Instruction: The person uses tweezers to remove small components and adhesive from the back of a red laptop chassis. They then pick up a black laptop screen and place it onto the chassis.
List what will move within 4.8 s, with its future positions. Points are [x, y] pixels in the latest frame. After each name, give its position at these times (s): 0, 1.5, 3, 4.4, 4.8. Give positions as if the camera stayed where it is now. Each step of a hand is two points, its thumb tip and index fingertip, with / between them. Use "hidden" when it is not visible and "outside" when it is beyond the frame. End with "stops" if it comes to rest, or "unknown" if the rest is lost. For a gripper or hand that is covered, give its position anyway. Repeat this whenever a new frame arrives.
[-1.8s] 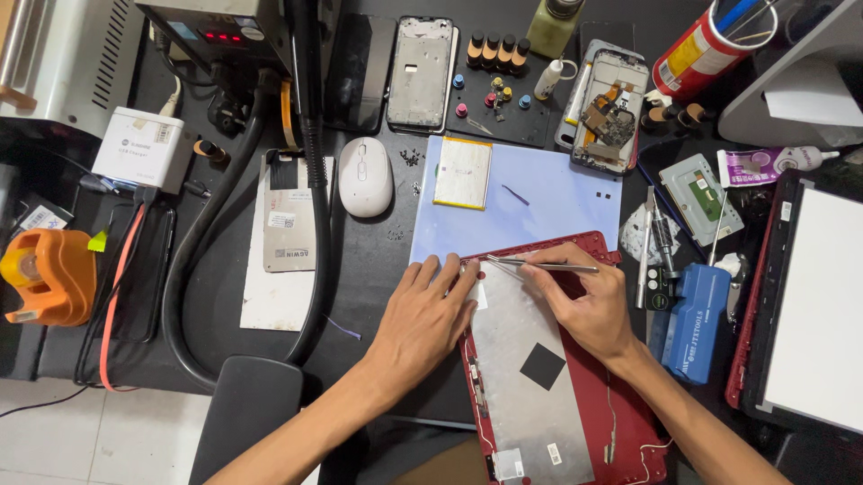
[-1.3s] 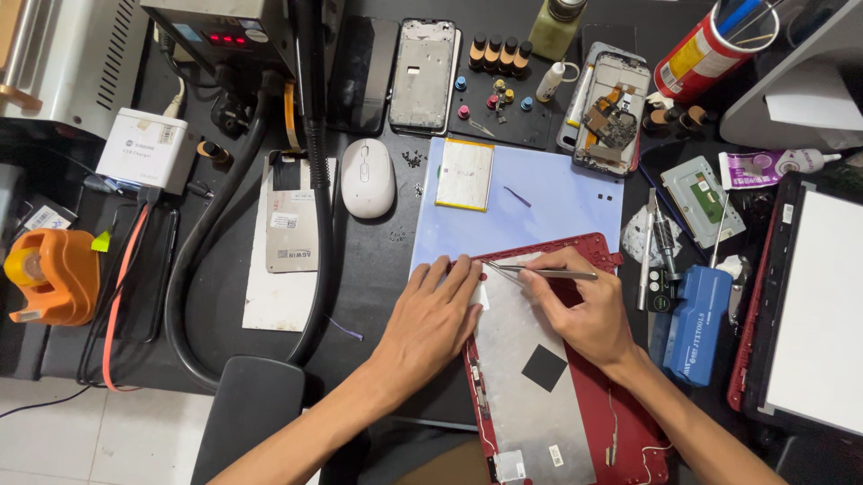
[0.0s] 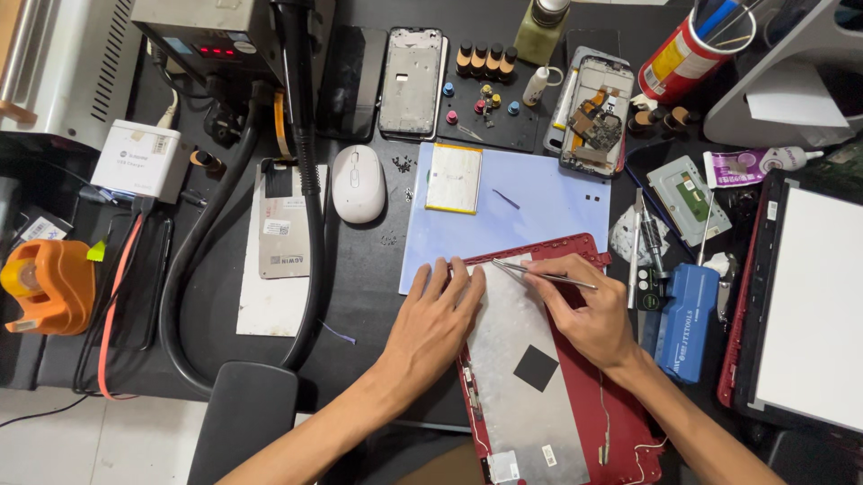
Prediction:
metal tweezers: [545, 275] [561, 272] [581, 277] [582, 279] [588, 295]
left hand: [467, 307]/[473, 267] [476, 313]/[483, 261] [489, 301]/[506, 257] [510, 261]/[507, 245] [511, 267]/[501, 257]
right hand: [533, 281]/[534, 268] [549, 279]/[548, 265] [569, 282]/[569, 267] [570, 283]/[570, 267] [575, 294]/[581, 280]

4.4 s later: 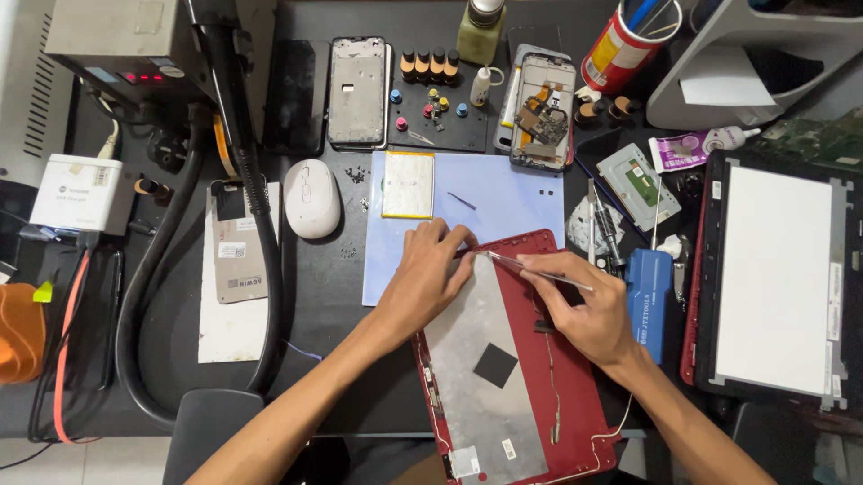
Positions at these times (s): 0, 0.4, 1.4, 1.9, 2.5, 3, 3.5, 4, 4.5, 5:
red laptop chassis: [502, 361] [499, 370] [491, 373] [490, 371] [491, 370] [488, 369] [489, 371] [489, 371] [472, 354] [448, 366]
metal tweezers: [542, 272] [547, 288] [540, 301] [538, 297] [537, 294] [541, 293] [549, 287] [551, 284] [555, 286] [546, 294]
left hand: [472, 261]/[468, 245] [471, 267]/[461, 258] [462, 266]/[455, 266] [456, 262]/[465, 254] [462, 264]/[453, 261] [458, 264]/[450, 259] [458, 267]/[450, 264] [474, 262]/[472, 249] [455, 239]/[458, 238] [455, 255]/[454, 252]
right hand: [531, 277]/[529, 261] [535, 287]/[538, 273] [523, 299]/[528, 287] [526, 297]/[529, 285] [524, 294]/[529, 279] [532, 296]/[535, 282] [535, 288]/[539, 274] [534, 287]/[542, 272] [537, 288]/[546, 275] [530, 294]/[540, 281]

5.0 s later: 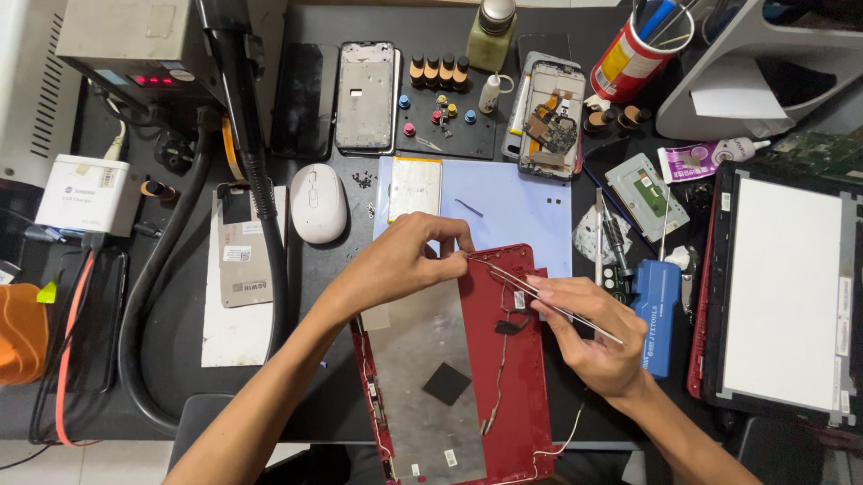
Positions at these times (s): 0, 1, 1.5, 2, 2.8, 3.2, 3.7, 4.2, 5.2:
left hand: [461, 263]/[460, 259] [462, 268]/[462, 270] [462, 268]/[457, 269] [460, 268]/[459, 269] [472, 272]/[486, 255] [471, 268]/[478, 258] [472, 266]/[476, 257] [479, 266]/[459, 264] [481, 270]/[484, 256]

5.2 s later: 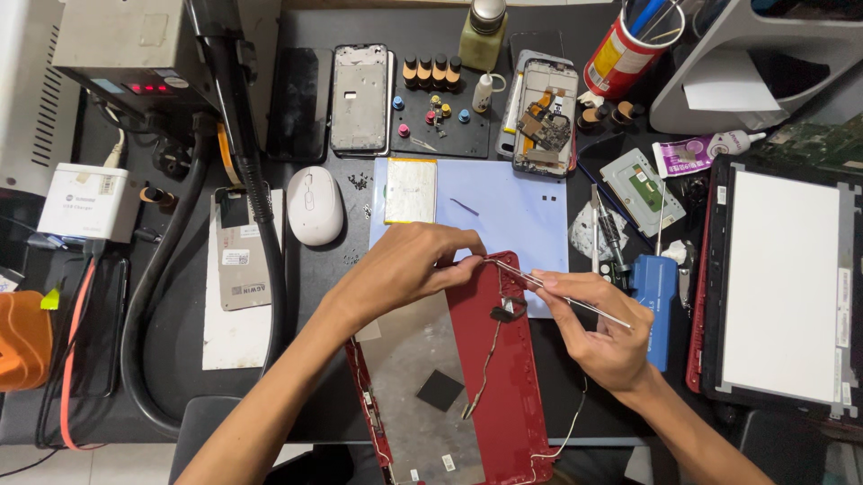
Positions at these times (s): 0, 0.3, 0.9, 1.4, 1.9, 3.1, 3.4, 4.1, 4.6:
red laptop chassis: [445, 380] [444, 379] [443, 379] [443, 378] [442, 381] [443, 379] [442, 379] [439, 380] [462, 357]
metal tweezers: [560, 294] [555, 295] [553, 293] [556, 294] [559, 290] [555, 288] [555, 288] [534, 305] [632, 265]
left hand: [477, 268]/[480, 254] [475, 264]/[470, 254] [470, 265]/[462, 258] [477, 263]/[462, 257] [474, 262]/[467, 260] [471, 265]/[484, 251] [476, 265]/[473, 255] [479, 259]/[469, 257] [438, 224]/[434, 232]
right hand: [545, 294]/[553, 283] [540, 298]/[548, 283] [540, 298]/[547, 285] [543, 296]/[550, 283] [543, 289]/[548, 279] [539, 289]/[543, 277] [539, 289]/[544, 277] [521, 300]/[526, 291] [605, 263]/[624, 251]

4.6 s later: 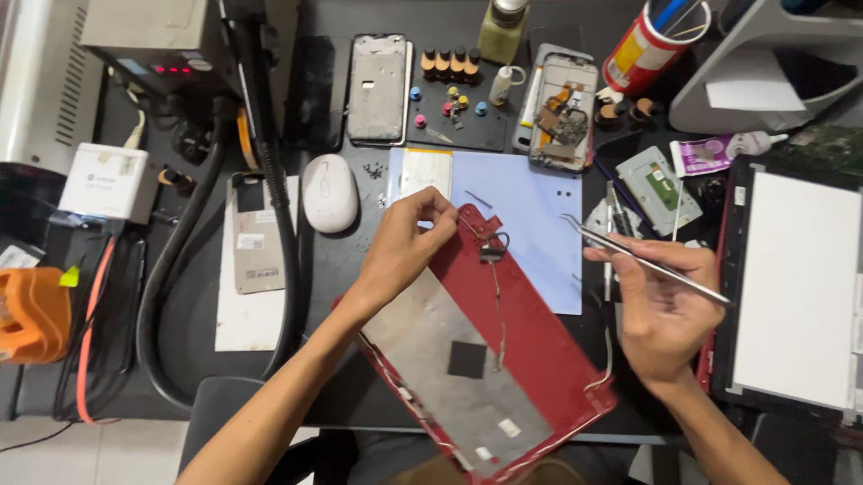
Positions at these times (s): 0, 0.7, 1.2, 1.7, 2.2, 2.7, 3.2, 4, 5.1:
red laptop chassis: [471, 349] [518, 339] [504, 352] [516, 361] [514, 359] [514, 361] [515, 362] [510, 370] [511, 370]
metal tweezers: [647, 263] outside [815, 318] [510, 304] [499, 300] [496, 299] stops
left hand: [451, 216]/[447, 224] [401, 241]/[406, 251] [390, 267]/[397, 276] [409, 286]/[399, 293] [415, 334]/[407, 287] [415, 336]/[409, 287] [416, 337]/[410, 286] [409, 330]/[416, 280] [395, 338]/[422, 283]
right hand: [619, 259]/[640, 248] outside [790, 306]/[800, 307] [502, 314]/[499, 296] [489, 304]/[487, 289] [486, 305]/[483, 288] [486, 303]/[484, 292] [483, 305]/[482, 295] [478, 305]/[477, 294]

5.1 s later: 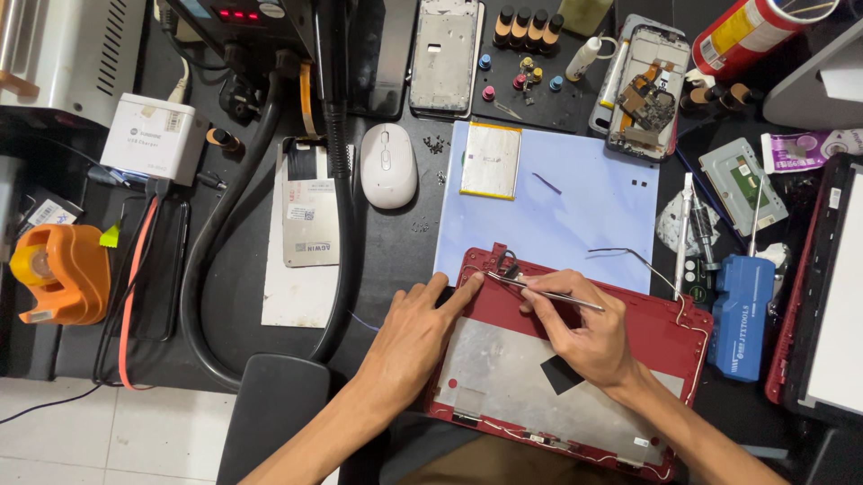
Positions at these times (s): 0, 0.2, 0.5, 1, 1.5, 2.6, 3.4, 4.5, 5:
metal tweezers: [546, 292] [545, 293] [542, 294] [547, 292] [563, 293] [558, 296] [555, 297] [558, 278] [593, 255]
left hand: [441, 323]/[473, 269] [440, 327]/[473, 270] [425, 348]/[475, 268] [437, 329]/[474, 273] [444, 320]/[475, 271] [442, 323]/[482, 271] [440, 323]/[483, 274] [450, 321]/[490, 274] [468, 323]/[492, 271]
right hand: [531, 296]/[532, 284] [530, 298]/[530, 286] [531, 299]/[530, 287] [532, 297]/[531, 285] [549, 299]/[548, 285] [546, 303]/[544, 291] [544, 305]/[541, 291] [548, 286]/[544, 273] [575, 264]/[578, 251]

